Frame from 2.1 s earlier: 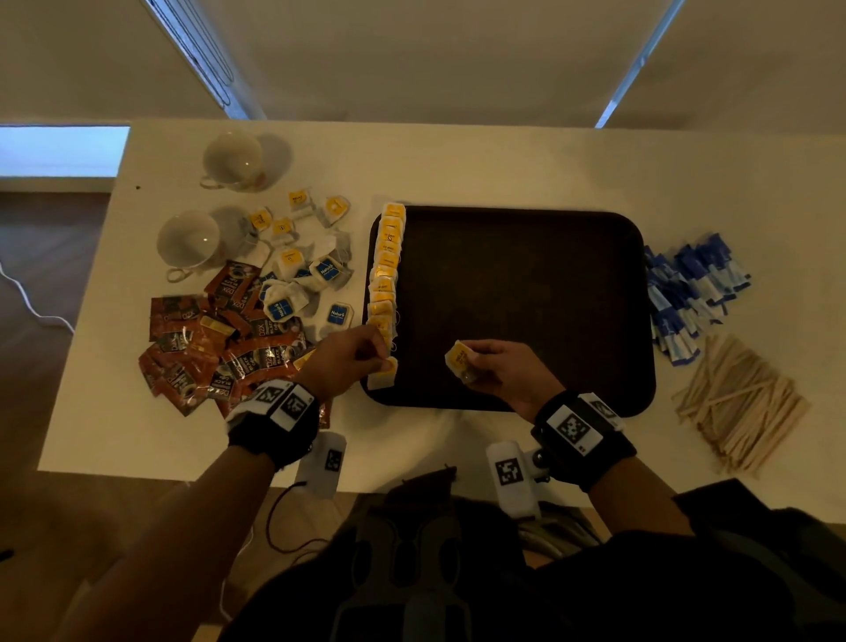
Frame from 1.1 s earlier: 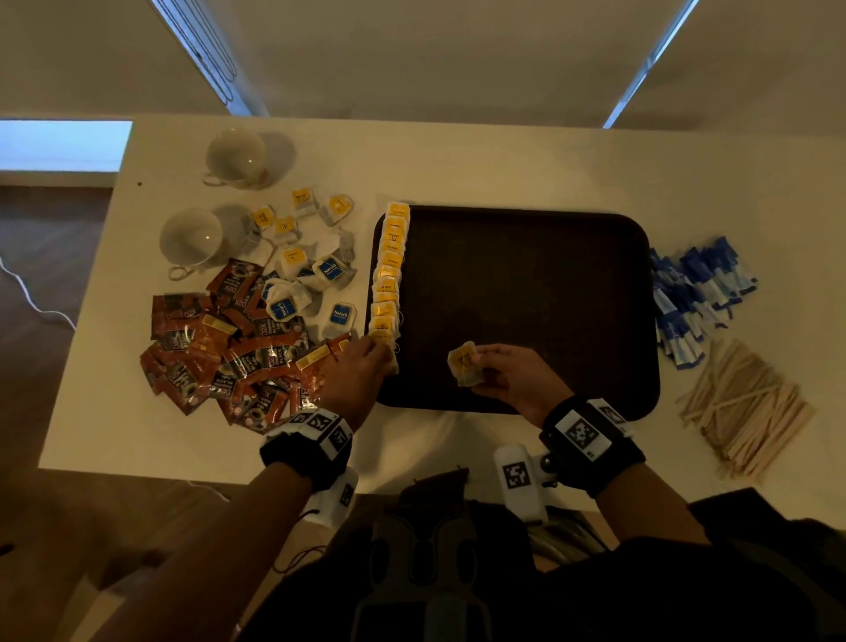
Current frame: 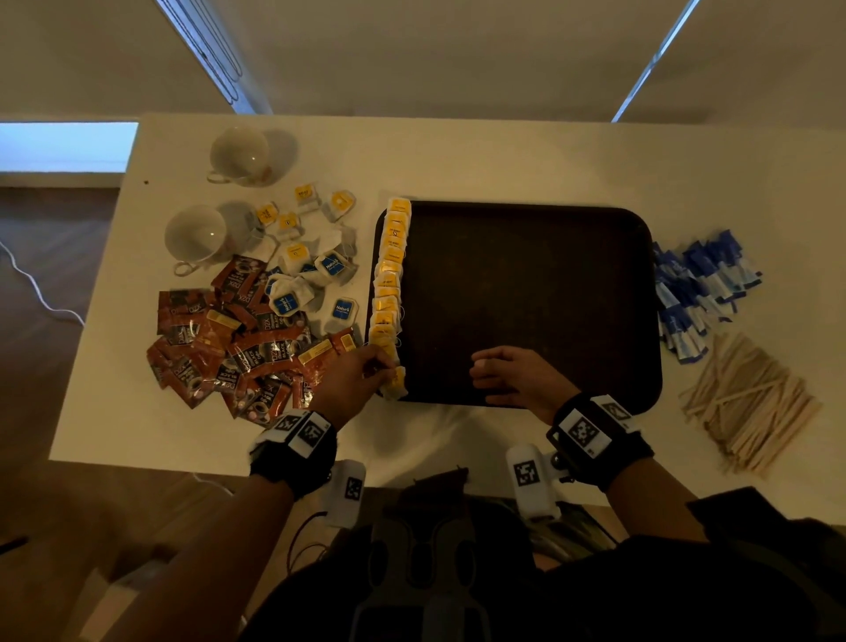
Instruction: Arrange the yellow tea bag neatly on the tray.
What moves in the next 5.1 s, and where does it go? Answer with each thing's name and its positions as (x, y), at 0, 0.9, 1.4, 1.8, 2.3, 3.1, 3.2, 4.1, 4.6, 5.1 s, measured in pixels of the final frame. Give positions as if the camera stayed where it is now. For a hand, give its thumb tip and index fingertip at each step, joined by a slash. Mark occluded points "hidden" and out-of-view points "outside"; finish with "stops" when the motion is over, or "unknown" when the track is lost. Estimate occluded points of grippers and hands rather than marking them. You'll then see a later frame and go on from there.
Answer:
yellow tea bag: (393, 383) (389, 360) (390, 361) (390, 366) stops
bunch of yellow tea bags: hidden hidden hidden hidden hidden hidden hidden (295, 249) (280, 218) (309, 203)
left hand: (390, 371)/(392, 368) (396, 382)/(402, 368) (388, 375)/(392, 366) (384, 358)/(385, 351) (303, 249)/(290, 250) (297, 235)/(286, 224) (297, 238)/(285, 213) (294, 254)/(292, 247) (287, 222)/(274, 213) (325, 201)/(307, 203)
right hand: (476, 364)/(471, 358) (508, 394)/(507, 386) (509, 393)/(507, 387) (510, 391)/(507, 387) (532, 394)/(537, 399) (522, 389)/(524, 393) (522, 385)/(524, 387) (509, 397)/(512, 396) (515, 405)/(514, 403) (523, 413)/(522, 411)

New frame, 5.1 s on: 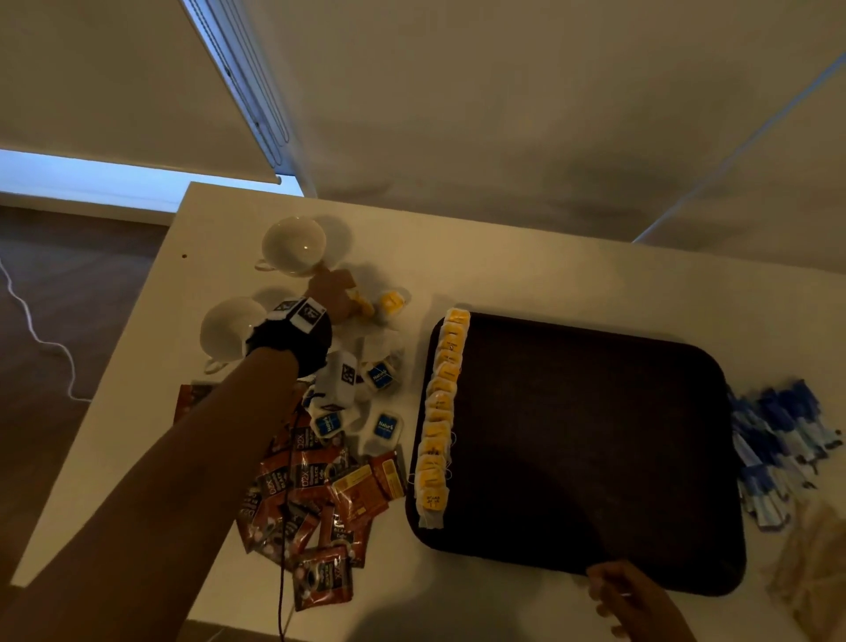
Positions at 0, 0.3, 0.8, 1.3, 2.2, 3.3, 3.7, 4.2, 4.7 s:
bunch of yellow tea bags: (360, 300) (368, 293) (406, 305) (570, 494) (668, 536) (643, 535) (641, 557) (607, 487) (604, 480)
left hand: (379, 303)/(355, 297) (371, 299)/(360, 284) (414, 313)/(395, 309) (596, 496)/(592, 464) (628, 516)/(652, 494) (495, 323)/(499, 317) (490, 319)/(493, 314) (489, 314)/(494, 312) (516, 303)/(520, 291)
right hand: (588, 580)/(589, 578) (591, 581)/(590, 581) (603, 566)/(600, 565) (585, 459)/(543, 432) (656, 506)/(615, 499) (636, 508)/(601, 500) (640, 541)/(601, 562) (599, 466)/(574, 461) (595, 457)/(574, 452)

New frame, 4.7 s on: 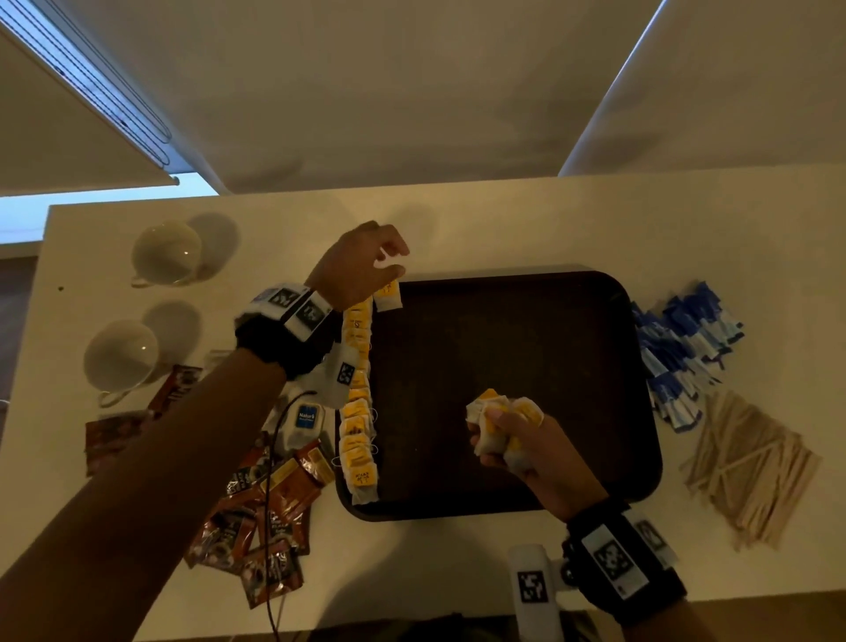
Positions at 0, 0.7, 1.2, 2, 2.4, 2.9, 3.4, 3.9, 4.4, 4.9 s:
bunch of yellow tea bags: (502, 425) (484, 423) (492, 428) (494, 434) (507, 426) (496, 429) (508, 429) (502, 418) (487, 402) (483, 412)
yellow tea bag: hidden hidden hidden (474, 443) (454, 424) (426, 381) (393, 321) (392, 306) stops
yellow tea bag: hidden hidden hidden hidden hidden hidden hidden hidden (473, 397) (451, 405)
left hand: (402, 268)/(404, 255) (450, 400)/(449, 391) (451, 400)/(460, 396) (475, 429)/(477, 414) (448, 398)/(456, 380) (414, 362)/(429, 345) (388, 312)/(404, 304) (382, 295)/(400, 286) (460, 366)/(460, 361) (440, 388)/(438, 379)
right hand: (490, 406)/(474, 405) (471, 417)/(466, 403) (481, 414)/(470, 407) (483, 420)/(470, 413) (494, 402)/(486, 396) (484, 406)/(463, 399) (497, 408)/(476, 405) (492, 398)/(472, 398) (475, 383)/(467, 385) (462, 403)/(450, 392)

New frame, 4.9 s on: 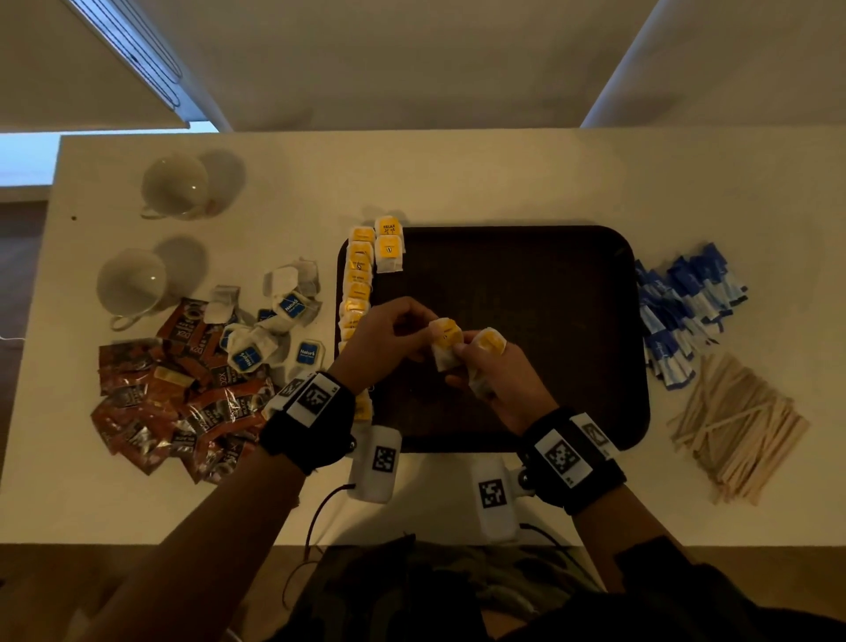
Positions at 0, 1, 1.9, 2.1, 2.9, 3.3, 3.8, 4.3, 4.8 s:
yellow tea bag: (444, 340) (392, 270) (394, 262) stops
yellow tea bag: hidden hidden hidden hidden (426, 350) (443, 356) (436, 355) (388, 296) (393, 287)
left hand: (436, 327)/(435, 319) (389, 263)/(385, 258) (467, 358)/(460, 345) (463, 368)/(453, 356) (419, 337)/(421, 326) (440, 349)/(441, 331) (430, 352)/(435, 328) (386, 287)/(383, 282) (382, 277)/(379, 274)
right hand: (456, 341)/(445, 332) (465, 337)/(454, 330) (488, 314)/(445, 326) (477, 325)/(443, 331) (466, 341)/(436, 334) (457, 343)/(435, 334) (464, 341)/(448, 336) (469, 341)/(461, 341) (465, 345)/(460, 342)

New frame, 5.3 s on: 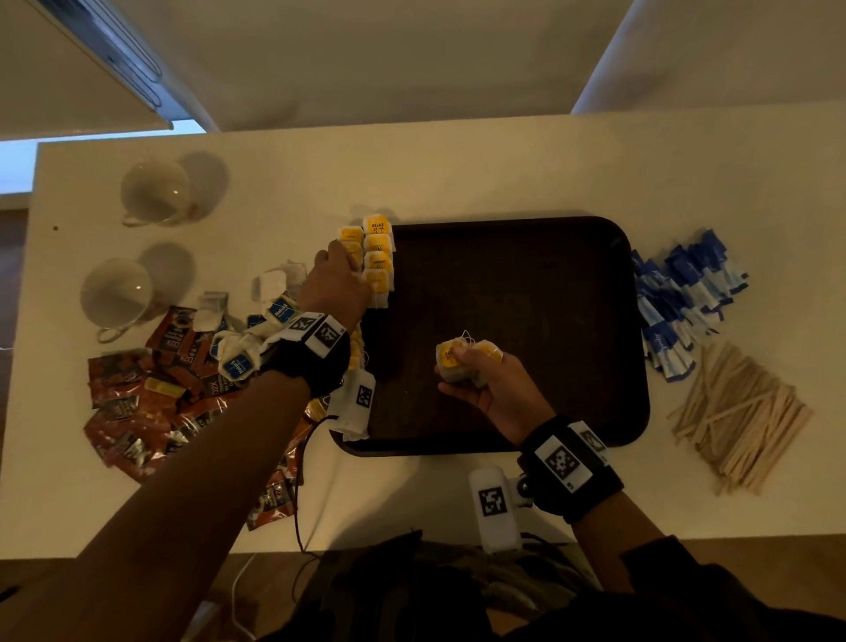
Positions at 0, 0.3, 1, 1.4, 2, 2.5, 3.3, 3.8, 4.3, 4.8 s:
yellow tea bag: (451, 357) (448, 357) (449, 353) (419, 341) (377, 304) (382, 322) (377, 303) (385, 303) (374, 297) (374, 297)
yellow tea bag: hidden hidden hidden (479, 366) (475, 365) (468, 360) (460, 361) (448, 361) (431, 369) (379, 332)
left hand: (363, 279)/(351, 265) (372, 277)/(365, 278) (443, 345)/(444, 339) (407, 331)/(405, 325) (373, 293)/(369, 287) (381, 312)/(378, 307) (372, 289)/(364, 281) (395, 311)/(389, 304) (425, 354)/(423, 350) (378, 320)/(372, 315)
right hand: (457, 345)/(448, 342) (455, 347)/(445, 342) (452, 344)/(443, 338) (456, 349)/(445, 344) (465, 355)/(459, 348) (463, 351)/(456, 346) (457, 358)/(449, 352) (448, 358)/(441, 354) (432, 370)/(424, 364) (438, 382)/(432, 377)

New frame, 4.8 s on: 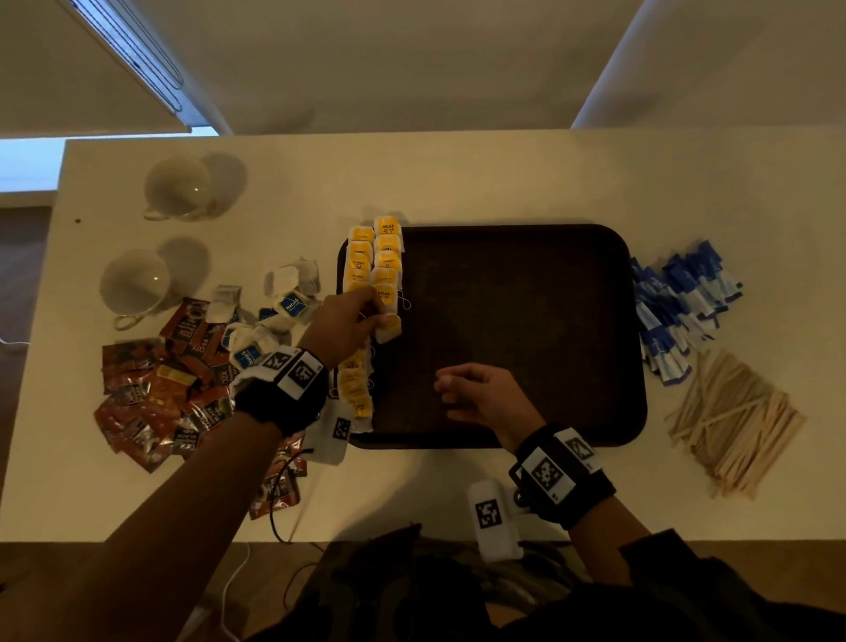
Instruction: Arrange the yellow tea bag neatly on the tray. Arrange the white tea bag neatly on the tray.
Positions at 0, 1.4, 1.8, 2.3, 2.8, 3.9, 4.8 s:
yellow tea bag: hidden hidden hidden hidden (265, 267) (422, 351) (392, 360)
white tea bag with blue tag: hidden hidden hidden hidden (259, 281) (453, 392) (459, 403)
left hand: (387, 315)/(381, 311) (387, 315)/(386, 306) (298, 286)/(293, 279) (316, 290)/(299, 264) (258, 251)/(279, 253) (420, 349)/(432, 348) (392, 350)/(391, 346)
right hand: (443, 376)/(438, 371) (447, 383)/(438, 377) (457, 391)/(450, 386) (497, 381)/(486, 377) (454, 354)/(440, 350) (458, 383)/(443, 360) (445, 397)/(437, 387)

